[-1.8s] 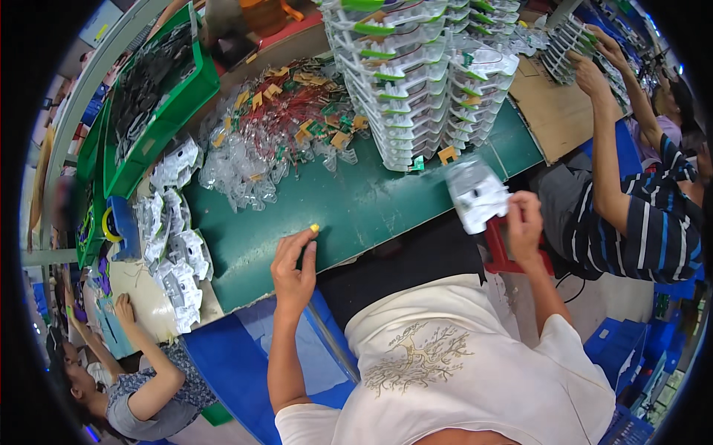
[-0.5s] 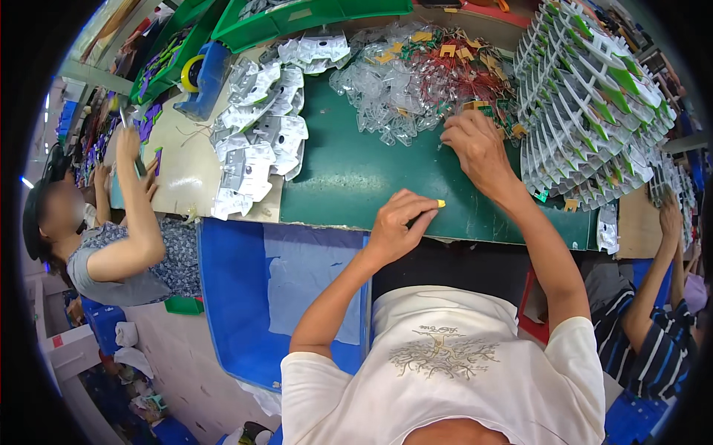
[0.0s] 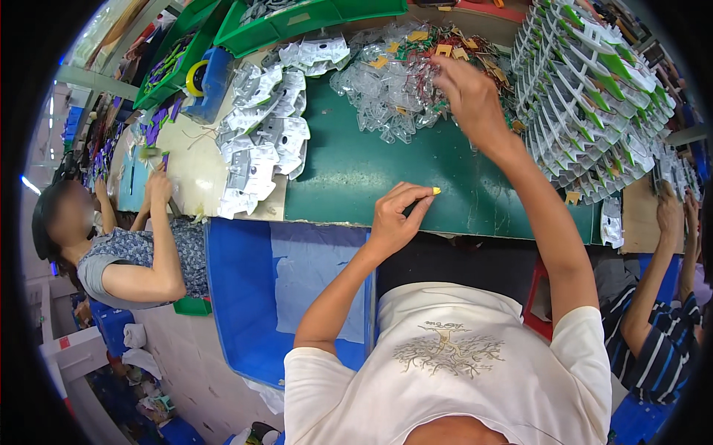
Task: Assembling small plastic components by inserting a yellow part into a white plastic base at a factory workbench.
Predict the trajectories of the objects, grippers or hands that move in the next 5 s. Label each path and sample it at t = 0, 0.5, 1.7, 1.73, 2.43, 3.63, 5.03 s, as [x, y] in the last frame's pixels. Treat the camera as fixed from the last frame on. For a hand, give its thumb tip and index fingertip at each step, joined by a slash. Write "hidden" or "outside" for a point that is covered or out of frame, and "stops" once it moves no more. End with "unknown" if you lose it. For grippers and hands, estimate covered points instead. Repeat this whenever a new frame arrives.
bundle of red wires with circuit boards: [459, 65] [453, 39] [448, 69] stops
small wired circuit board: hidden hidden [446, 177] [446, 177] [421, 193] [434, 202] [463, 242]
left hand: [428, 199]/[431, 193] [428, 201]/[432, 195] [435, 180]/[434, 166] [435, 181]/[434, 167] [414, 190]/[418, 174] [420, 231]/[421, 216] [346, 165]/[353, 154]
right hand: [440, 77]/[438, 67] outside [452, 183]/[449, 174] [452, 183]/[450, 173] [425, 195]/[423, 192] [437, 199]/[440, 193] [450, 207]/[438, 200]

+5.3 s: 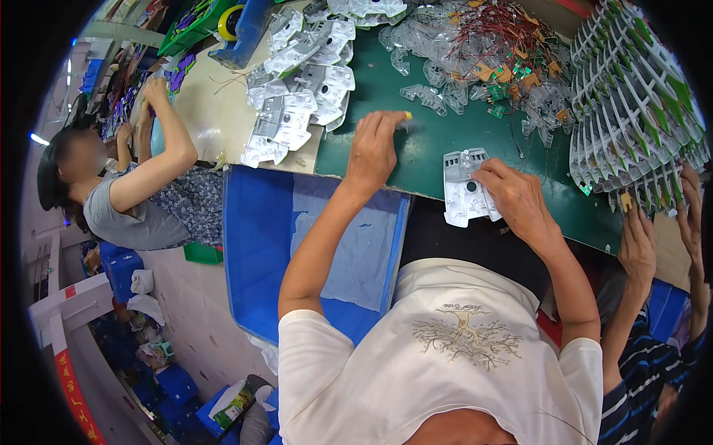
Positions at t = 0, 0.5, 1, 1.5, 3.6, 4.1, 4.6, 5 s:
white plastic housing: [470, 186] [475, 190] [475, 193] [476, 191] [641, 243] [647, 242] stops
clear plastic insert: [401, 126] [412, 144] [470, 166] [476, 168] hidden hidden hidden hidden
left hand: [398, 131]/[407, 122] [415, 168]/[415, 154] [457, 189]/[469, 176] [464, 188]/[470, 156] unknown
right hand: [493, 186]/[482, 177] [497, 190]/[484, 179] [491, 187]/[486, 179] [487, 199]/[494, 185] [651, 270]/[654, 269] [531, 117]/[533, 106] [534, 87]/[541, 81] [534, 93]/[537, 94]

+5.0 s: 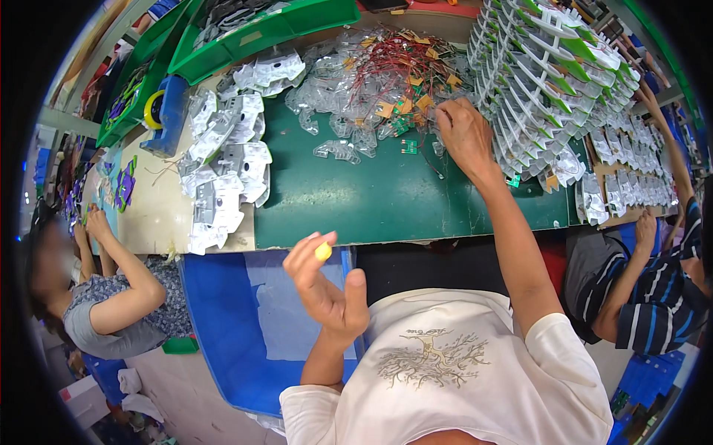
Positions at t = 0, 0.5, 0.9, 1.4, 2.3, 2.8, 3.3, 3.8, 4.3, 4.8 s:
white plastic housing: hidden hidden hidden hidden hidden [207, 142] [385, 217] [384, 221] [391, 225] [393, 227]
small wired circuit board: hidden [445, 121] [432, 164] [423, 203] [397, 205] [443, 211] [419, 221] hidden hidden hidden
clear plastic insert: [336, 150] [336, 150] [336, 150] [336, 150] [336, 150] [336, 150] [336, 150] [336, 150] [334, 207] [383, 205]
left hand: [359, 271]/[324, 247] [394, 257]/[378, 240] [396, 219]/[391, 192] [408, 204]/[403, 191] [390, 205]/[385, 180] [215, 155]/[211, 143] [390, 248]/[386, 228] [334, 167]/[333, 152] [321, 195]/[329, 184] [368, 230]/[369, 215]
right hand: [437, 112]/[442, 111] [448, 124]/[445, 108] [444, 182]/[434, 175] [433, 214]/[430, 204] [407, 209]/[404, 205] [432, 217]/[435, 214] [423, 212]/[422, 206] [408, 217]/[403, 213] [417, 221]/[401, 214] [417, 219]/[401, 213]

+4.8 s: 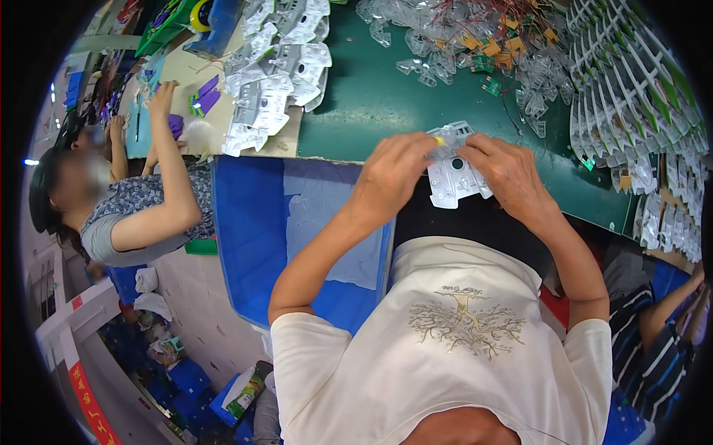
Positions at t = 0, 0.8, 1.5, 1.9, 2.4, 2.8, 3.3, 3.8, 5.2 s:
white plastic housing: [457, 166] [461, 163] [465, 165] [465, 164] [565, 209] [650, 222] [658, 226] stops
small wired circuit board: hidden hidden [462, 174] [469, 181] [551, 226] [645, 233] hidden hidden hidden
small wired circuit board: hidden hidden hidden hidden hidden hidden hidden [504, 63] [485, 87]
green wired circuit board: [491, 86] [491, 86] [491, 86] [491, 86] [491, 86] [491, 86] [491, 86] [491, 86] [466, 98]
clear plastic insert: [449, 139] [461, 138] [469, 143] [466, 141] [567, 185] [654, 208] hidden hidden hidden
left hand: [427, 161]/[432, 145] [443, 163]/[449, 137] [448, 159]/[472, 121] [447, 154]/[463, 115] [440, 140]/[450, 113] [460, 153]/[467, 139] [467, 158]/[470, 148] stops
right hand: [481, 166]/[467, 153] [478, 171]/[482, 154] [487, 193]/[480, 180] [501, 184]/[501, 175] [592, 235]/[597, 231] [655, 248]/[657, 245] [552, 176]/[556, 171] [512, 100]/[514, 95] [513, 96]/[515, 88]

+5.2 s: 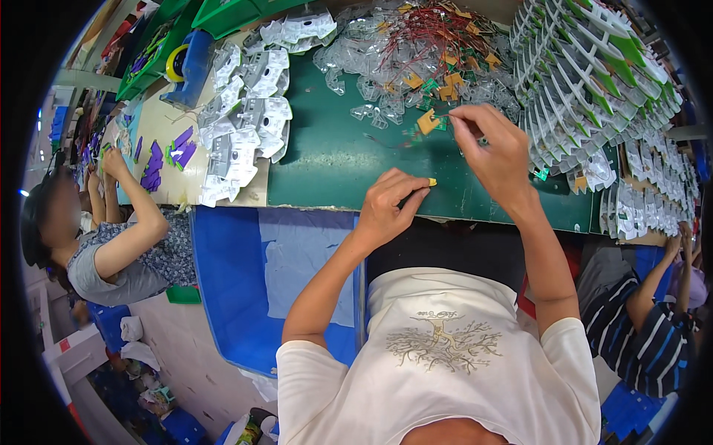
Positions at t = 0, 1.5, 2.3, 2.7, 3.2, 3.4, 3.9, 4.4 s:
white plastic housing: [233, 158] [233, 158] [233, 158] [233, 158] [233, 158] [231, 160] [418, 191] [419, 196]
small wired circuit board: [428, 122] [478, 220] [455, 197] [435, 213] [457, 199] [431, 212] [451, 194] hidden
green wired circuit board: [412, 136] [438, 125] stops
left hand: [423, 192]/[426, 185] [440, 190]/[438, 175] [439, 197]/[434, 189] [432, 209]/[428, 196] [322, 183]/[300, 155] [256, 175]/[238, 157] [400, 224]/[413, 204] [399, 196]/[398, 177]
right hand: [455, 125]/[456, 118] [462, 191]/[462, 190] [452, 198]/[451, 194] [441, 207]/[436, 199] [442, 192]/[442, 188] [429, 206]/[431, 204] [454, 187]/[455, 181] [438, 199]/[432, 190]

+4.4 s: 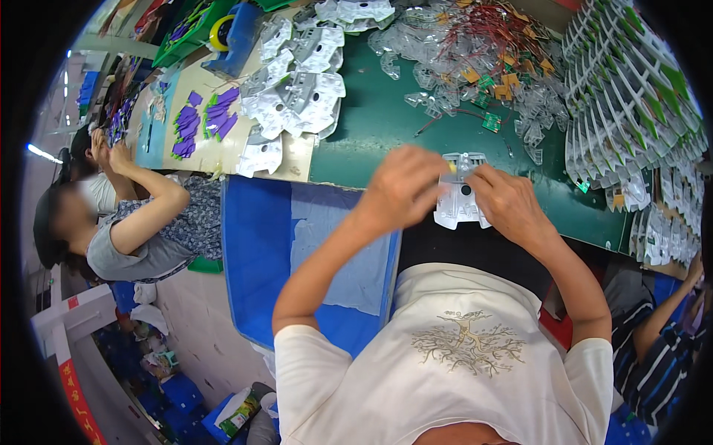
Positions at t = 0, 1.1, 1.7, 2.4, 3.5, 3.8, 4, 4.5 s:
white plastic housing: [463, 190] [471, 197] [473, 198] [476, 197] [479, 196] [474, 203] [557, 231] [629, 177]
small wired circuit board: hidden hidden hidden hidden [467, 207] [460, 215] [547, 245] [625, 184]
clear plastic insert: [423, 102] [461, 173] [473, 172] [480, 172] [483, 174] [485, 181] [563, 209] [629, 162]
left hand: [443, 188]/[444, 168] [435, 192]/[443, 175] [460, 195]/[466, 183] [463, 194]/[481, 163] [465, 186]/[488, 157] [450, 182]/[468, 158] [456, 174]/[467, 156] [462, 180]/[471, 169]
right hand: [479, 196]/[475, 186] [490, 197]/[478, 185] [485, 193]/[482, 185] [483, 214]/[492, 192] [506, 216]/[511, 211] [510, 219]/[514, 212] [588, 252]/[593, 248] [648, 191]/[648, 188]

